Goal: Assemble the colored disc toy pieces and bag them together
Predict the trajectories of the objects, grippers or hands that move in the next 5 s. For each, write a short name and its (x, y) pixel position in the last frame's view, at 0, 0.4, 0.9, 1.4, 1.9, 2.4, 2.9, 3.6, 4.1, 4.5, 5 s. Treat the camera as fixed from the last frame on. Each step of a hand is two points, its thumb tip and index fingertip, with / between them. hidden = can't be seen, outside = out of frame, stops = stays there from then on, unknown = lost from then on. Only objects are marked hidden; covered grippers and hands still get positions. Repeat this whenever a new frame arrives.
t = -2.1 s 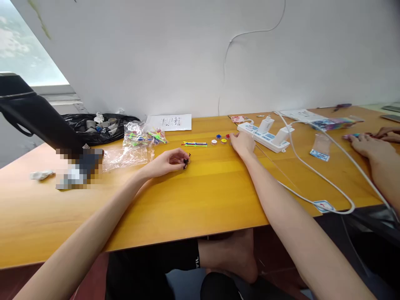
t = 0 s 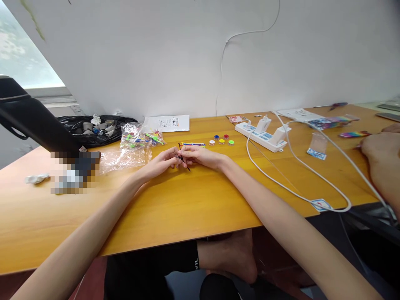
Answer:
black plastic arrow: (183, 159) (183, 159) (181, 155) (180, 153) (180, 153) (182, 150) (186, 141) (190, 144) (188, 144) (189, 145) (185, 147)
right hand: (178, 153)/(184, 159) (179, 156)/(183, 165) (178, 156)/(182, 163) (177, 154)/(181, 159) (177, 153)/(182, 157) (179, 147)/(182, 153) (185, 139)/(185, 138) (192, 142)/(189, 143) (193, 143)/(191, 143) (194, 147)/(189, 143) (194, 147)/(187, 144)

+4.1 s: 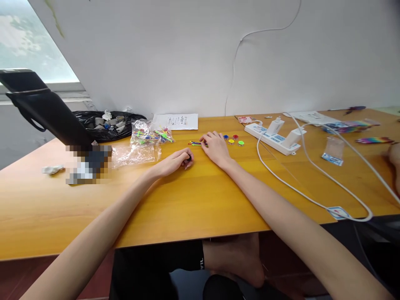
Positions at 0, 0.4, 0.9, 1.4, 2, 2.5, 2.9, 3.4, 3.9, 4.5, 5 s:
black disc: (189, 157) (191, 157) (187, 158) (192, 156) (187, 148) (191, 146) (246, 129) (246, 134) (246, 139) stops
left hand: (189, 157)/(192, 162) (189, 157)/(192, 163) (189, 157)/(193, 161) (191, 152)/(194, 160) (186, 143)/(189, 151) (185, 142)/(189, 151) (187, 142)/(191, 151) (188, 144)/(192, 152) (189, 153)/(190, 156) (190, 160)/(192, 161) (189, 160)/(192, 162)
right hand: (203, 142)/(200, 142) (203, 146)/(198, 142) (203, 147)/(196, 143) (202, 147)/(196, 139) (183, 152)/(182, 148) (186, 149)/(190, 149) (244, 128)/(244, 126) (245, 136)/(244, 136) (217, 134)/(215, 138) (195, 150)/(198, 157) (195, 151)/(198, 157)

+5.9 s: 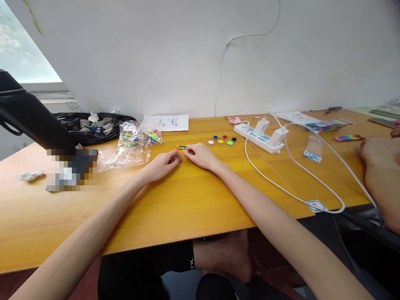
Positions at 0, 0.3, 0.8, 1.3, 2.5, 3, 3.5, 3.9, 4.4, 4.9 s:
blue disc: (216, 137) (216, 137) (216, 137) (216, 137) hidden (218, 135) (203, 132) (178, 154) stops
left hand: (179, 161)/(182, 162) (179, 161)/(182, 162) (179, 161)/(182, 162) (179, 161)/(182, 162) (179, 160)/(182, 163) (180, 160)/(182, 162) (180, 157)/(182, 154) (180, 160)/(181, 157) stops
right hand: (184, 151)/(188, 158) (184, 151)/(187, 158) (184, 152)/(188, 158) (185, 151)/(188, 158) (211, 133)/(208, 134) (217, 137)/(216, 137) (204, 134)/(203, 134) (182, 150)/(179, 147) (204, 142)/(203, 143) (202, 141)/(203, 144)

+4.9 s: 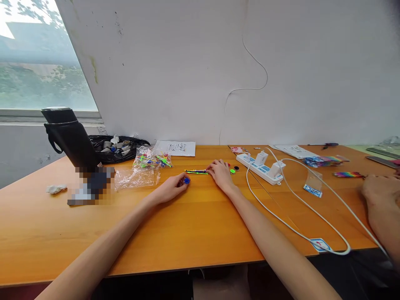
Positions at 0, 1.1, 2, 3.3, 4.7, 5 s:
blue disc: (186, 181) (186, 181) (177, 168) (180, 171) (181, 167) (179, 163)
blue plastic arrow: (198, 171) (200, 165) (180, 168) (180, 171) (181, 169) (180, 163)
left hand: (189, 184)/(190, 184) (189, 185)/(190, 184) (182, 170)/(181, 167) (185, 172)/(186, 168) (184, 169)/(181, 166) (182, 162)/(180, 159)
right hand: (207, 168)/(208, 170) (214, 168)/(208, 167) (190, 170)/(192, 171) (188, 176)/(187, 176) (183, 183)/(182, 183) (185, 177)/(182, 181)

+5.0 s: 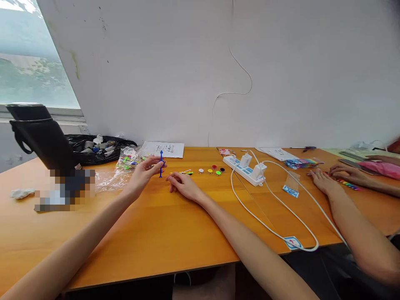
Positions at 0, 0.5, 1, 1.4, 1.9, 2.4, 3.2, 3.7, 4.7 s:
blue disc: (161, 164) (116, 193) (102, 202) (99, 206) stops
blue plastic arrow: (161, 164) (115, 195) (110, 196) (105, 199) (102, 199) (95, 207) stops
white disc: (201, 170) (201, 170) (201, 170) (199, 170) (192, 165) (180, 171) (173, 174) (172, 175) (171, 172)
white plastic arrow: (186, 171) (186, 171) (186, 171) (186, 171) (186, 171) hidden hidden (184, 169) (177, 166)
left hand: (164, 163)/(164, 160) (123, 194)/(122, 190) (111, 195)/(102, 201) (106, 197)/(99, 204) (100, 196)/(95, 201) (180, 174)/(180, 173) (174, 170)/(175, 171) (174, 169)/(175, 171) (177, 171)/(178, 173)
right hand: (167, 179)/(165, 183) (169, 178)/(166, 184) (173, 175)/(171, 180) (199, 170)/(196, 170) (191, 165)/(188, 166) (183, 170)/(182, 169) (194, 170)/(190, 171) (194, 171)/(194, 171) (186, 167)/(186, 170)

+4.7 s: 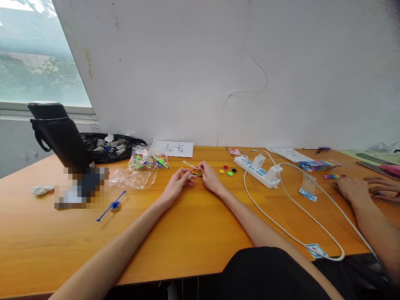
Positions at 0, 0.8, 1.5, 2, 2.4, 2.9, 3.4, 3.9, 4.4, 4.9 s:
white disc: (186, 172) (186, 170) (188, 172) (187, 171) (187, 171) (172, 168) (111, 195) stops
white plastic arrow: (191, 166) (187, 172) (188, 172) (187, 171) (187, 171) (174, 170) (113, 192) (112, 198) stops
left hand: (193, 172)/(192, 173) (185, 170)/(188, 168) (189, 172)/(190, 169) (191, 171)/(190, 168) (191, 171)/(191, 169) (177, 170)/(176, 168) (119, 191)/(110, 196) (121, 181)/(115, 183) (187, 180)/(189, 178) (180, 182)/(180, 173)
right hand: (199, 167)/(199, 170) (193, 174)/(193, 173) (197, 172)/(196, 176) (194, 176)/(194, 181) (192, 179)/(192, 183) (195, 176)/(192, 180) (195, 176)/(192, 181) (196, 175)/(194, 180) (218, 173)/(214, 172) (218, 173)/(214, 172)

